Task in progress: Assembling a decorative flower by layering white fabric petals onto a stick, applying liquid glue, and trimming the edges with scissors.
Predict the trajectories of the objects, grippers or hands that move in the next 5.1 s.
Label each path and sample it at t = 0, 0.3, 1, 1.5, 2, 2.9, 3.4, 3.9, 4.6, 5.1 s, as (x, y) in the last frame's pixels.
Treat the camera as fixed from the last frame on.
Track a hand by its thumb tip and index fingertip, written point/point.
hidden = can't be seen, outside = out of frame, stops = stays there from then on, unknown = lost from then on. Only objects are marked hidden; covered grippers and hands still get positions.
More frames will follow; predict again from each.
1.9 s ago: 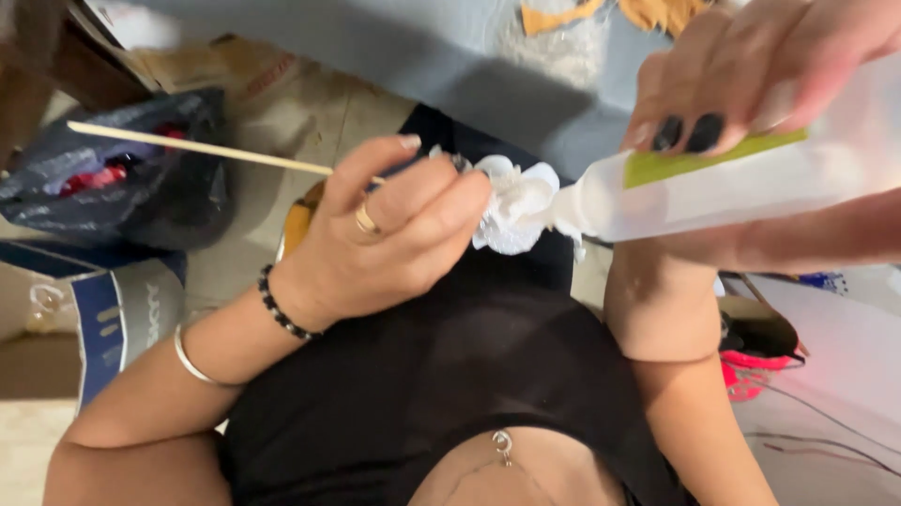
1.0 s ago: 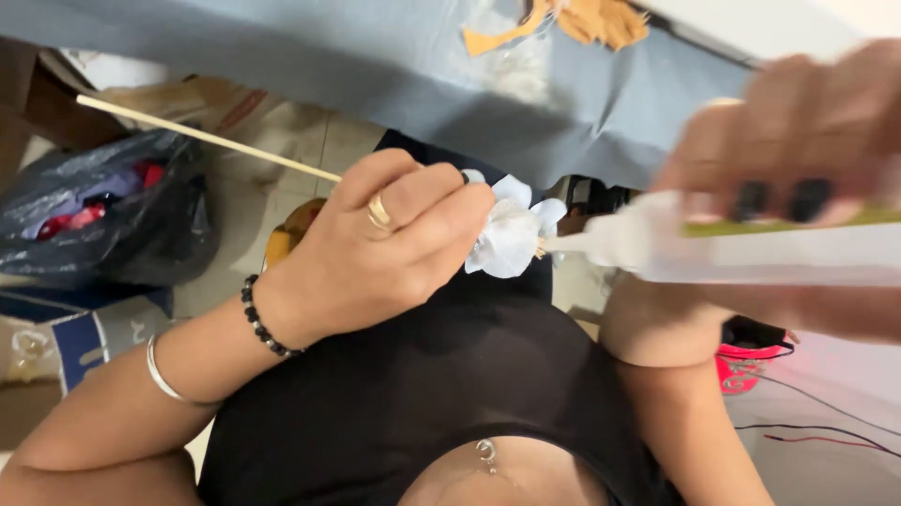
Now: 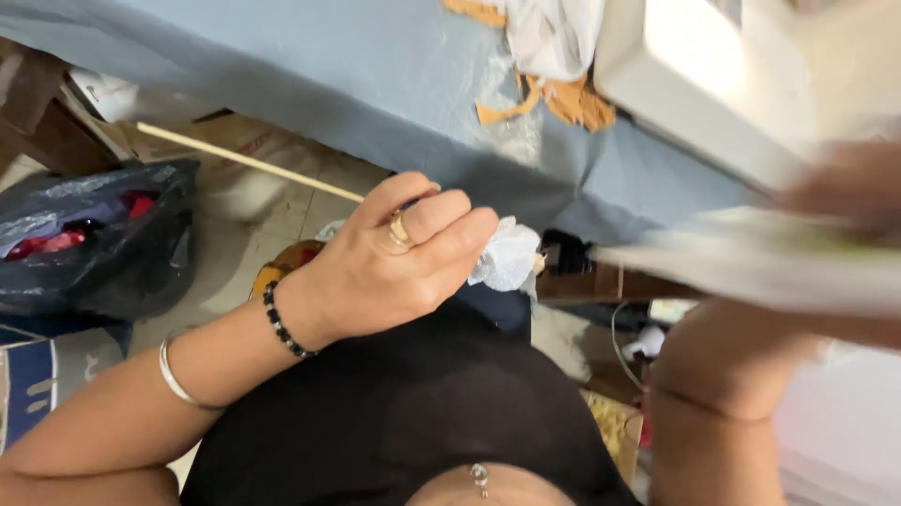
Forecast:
white fabric flower on a wooden stick: (504, 256) (500, 252) (500, 210) (518, 233) (522, 245) (528, 256) (538, 283) (523, 227) outside outside
clear glue bottle with green label: (781, 264) (877, 301) (842, 125) (778, 129) (745, 182) (755, 184) (791, 181) outside outside outside
left hand: (472, 219)/(455, 250) (476, 223)/(459, 231) (457, 212)/(462, 210) (457, 205)/(470, 215) (479, 229)/(482, 232) (477, 242)/(489, 239) (516, 270)/(501, 282) (479, 189)/(488, 175) (451, 43)/(457, 32) (473, 51)/(489, 39)
right hand: (781, 175)/(809, 126) (742, 119)/(765, 68) (797, 115)/(774, 56) outside/(820, 49) (875, 257)/(762, 146) (894, 248)/(791, 148) outside/(807, 154) outside outside unknown

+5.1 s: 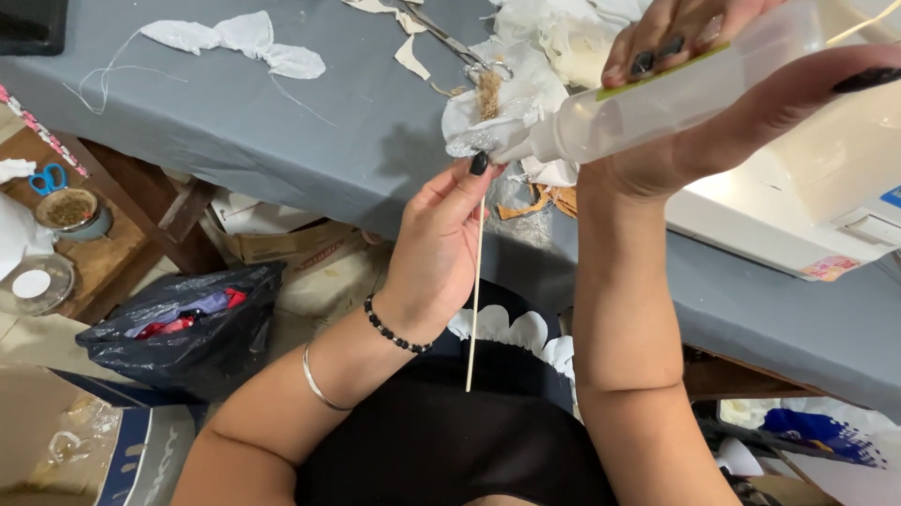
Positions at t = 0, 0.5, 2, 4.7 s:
white fabric flower on a wooden stick: (483, 134) (505, 137) (537, 186) (238, 248)
clear glue bottle with green label: (673, 98) (639, 112) (625, 150) hidden
left hand: (484, 171)/(495, 163) (493, 169)/(495, 170) (489, 201)/(501, 214) (261, 257)/(250, 255)
right hand: (842, 96)/(695, 47) (721, 150)/(644, 52) (712, 206)/(631, 101) unknown

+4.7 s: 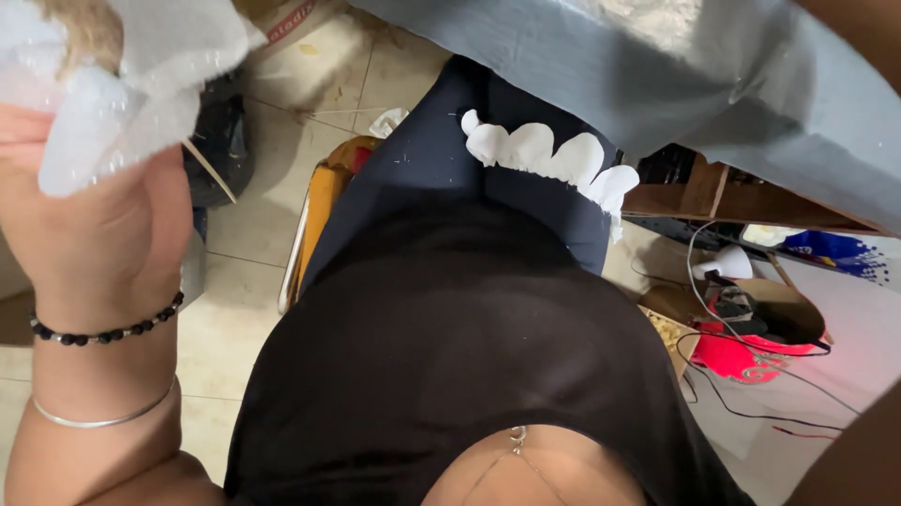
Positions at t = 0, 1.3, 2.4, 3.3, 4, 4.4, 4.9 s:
white fabric flower on a wooden stick: (106, 77) (294, 185) (551, 260) (587, 252) (579, 256) (571, 260) (566, 252)
gathered white fabric petal strip: (514, 145) (480, 151) (563, 196) (590, 205) (579, 211) (586, 209) (584, 216)
left hand: (160, 93)/(137, 91) (299, 186)/(287, 183) (528, 230)/(537, 222) (563, 225)/(561, 225) (551, 228)/(557, 225) (549, 229)/(553, 227) (543, 222)/(538, 220)

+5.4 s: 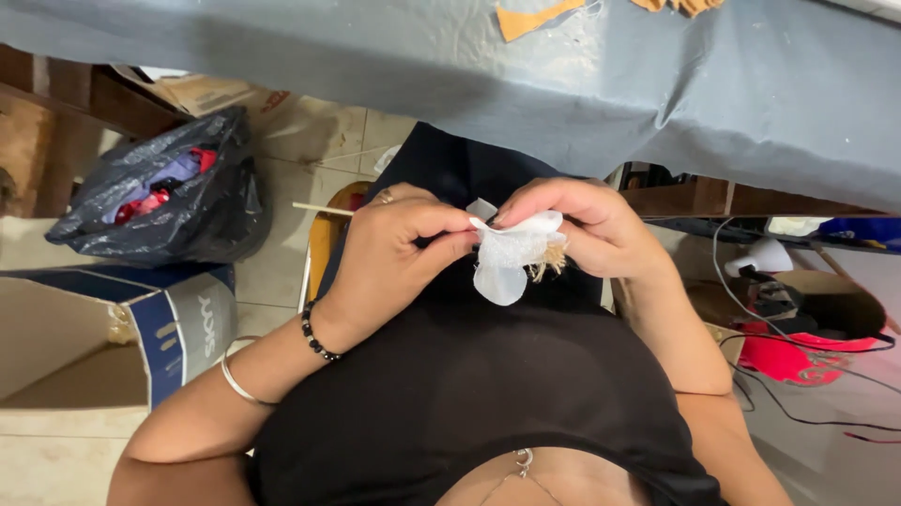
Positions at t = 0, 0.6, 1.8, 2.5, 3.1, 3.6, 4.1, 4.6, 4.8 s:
white fabric flower on a wooden stick: (510, 256) (493, 228) (447, 174) (447, 181) (457, 211) (451, 188) (443, 180) (417, 168) (417, 169)
gathered white fabric petal strip: (524, 222) (498, 188) (480, 230) (467, 222) (475, 222) (483, 222) (466, 234) (475, 205) (472, 213)
left hand: (478, 235)/(478, 230) (461, 220)/(462, 190) (434, 197)/(428, 172) (439, 199)/(431, 178) (447, 206)/(438, 194) (429, 202)/(419, 196) (437, 207)/(424, 192) (418, 197)/(400, 180) (415, 199)/(397, 184)
right hand: (544, 228)/(507, 216) (534, 202)/(514, 176) (476, 230)/(476, 179) (466, 211)/(485, 196) (480, 219)/(480, 215) (475, 213)/(483, 194) (468, 202)/(436, 211) (474, 209)/(481, 194) (473, 229)/(471, 167)

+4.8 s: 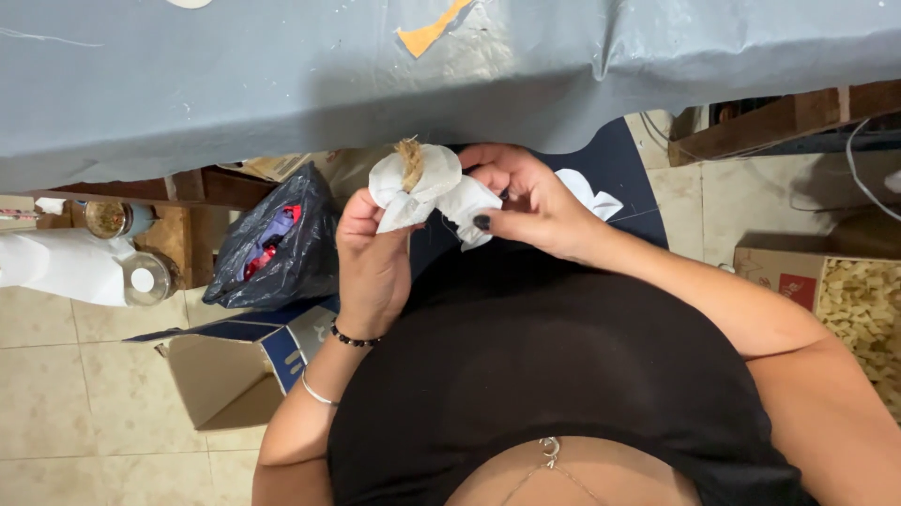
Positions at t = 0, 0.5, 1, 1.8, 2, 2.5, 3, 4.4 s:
white fabric flower on a wooden stick: (411, 181) (436, 193) (447, 201) (455, 214) (455, 219) (457, 217) (429, 188) (449, 193)
gathered white fabric petal strip: (470, 208) (481, 209) (481, 223) (481, 235) (481, 233) (508, 221) (466, 220) (487, 229)
left hand: (415, 208)/(398, 199) (418, 203)/(405, 198) (427, 205)/(417, 198) (431, 220)/(425, 211) (433, 222)/(427, 213) (433, 220)/(426, 209) (414, 212)/(402, 206) (429, 216)/(420, 207)
right hand: (472, 223)/(459, 165) (454, 196)/(458, 180) (458, 192)/(450, 185) (460, 189)/(443, 184) (463, 187)/(447, 184) (470, 166)/(452, 176) (470, 225)/(444, 184) (468, 209)/(461, 179)

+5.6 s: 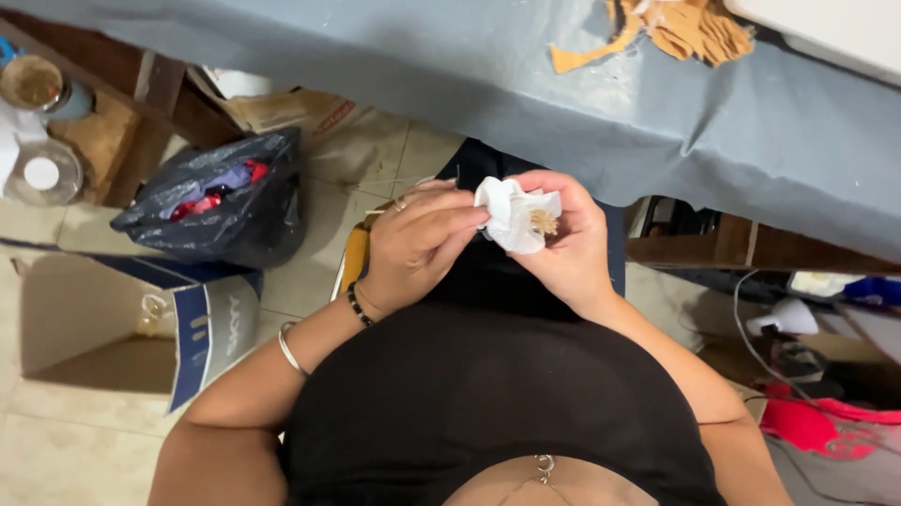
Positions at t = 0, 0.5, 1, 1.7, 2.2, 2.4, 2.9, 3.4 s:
white fabric flower on a wooden stick: (515, 216) (509, 216) (507, 223) (505, 226) (504, 223) (499, 223) (457, 189) (435, 178)
gathered white fabric petal strip: (490, 200) (486, 209) (487, 227) (486, 218) (484, 213) (480, 215) (489, 215) (494, 202)
left hand: (479, 222)/(486, 214) (474, 220)/(458, 198) (470, 224)/(482, 208) (470, 227)/(464, 199) (469, 231)/(473, 211) (470, 231)/(473, 214) (438, 208)/(445, 197) (428, 204)/(433, 195)
right hand: (491, 233)/(516, 180) (494, 232)/(515, 188) (490, 237)/(510, 192) (489, 242)/(507, 190) (495, 236)/(507, 180) (495, 237)/(504, 179) (500, 235)/(508, 146) (489, 214)/(484, 198)

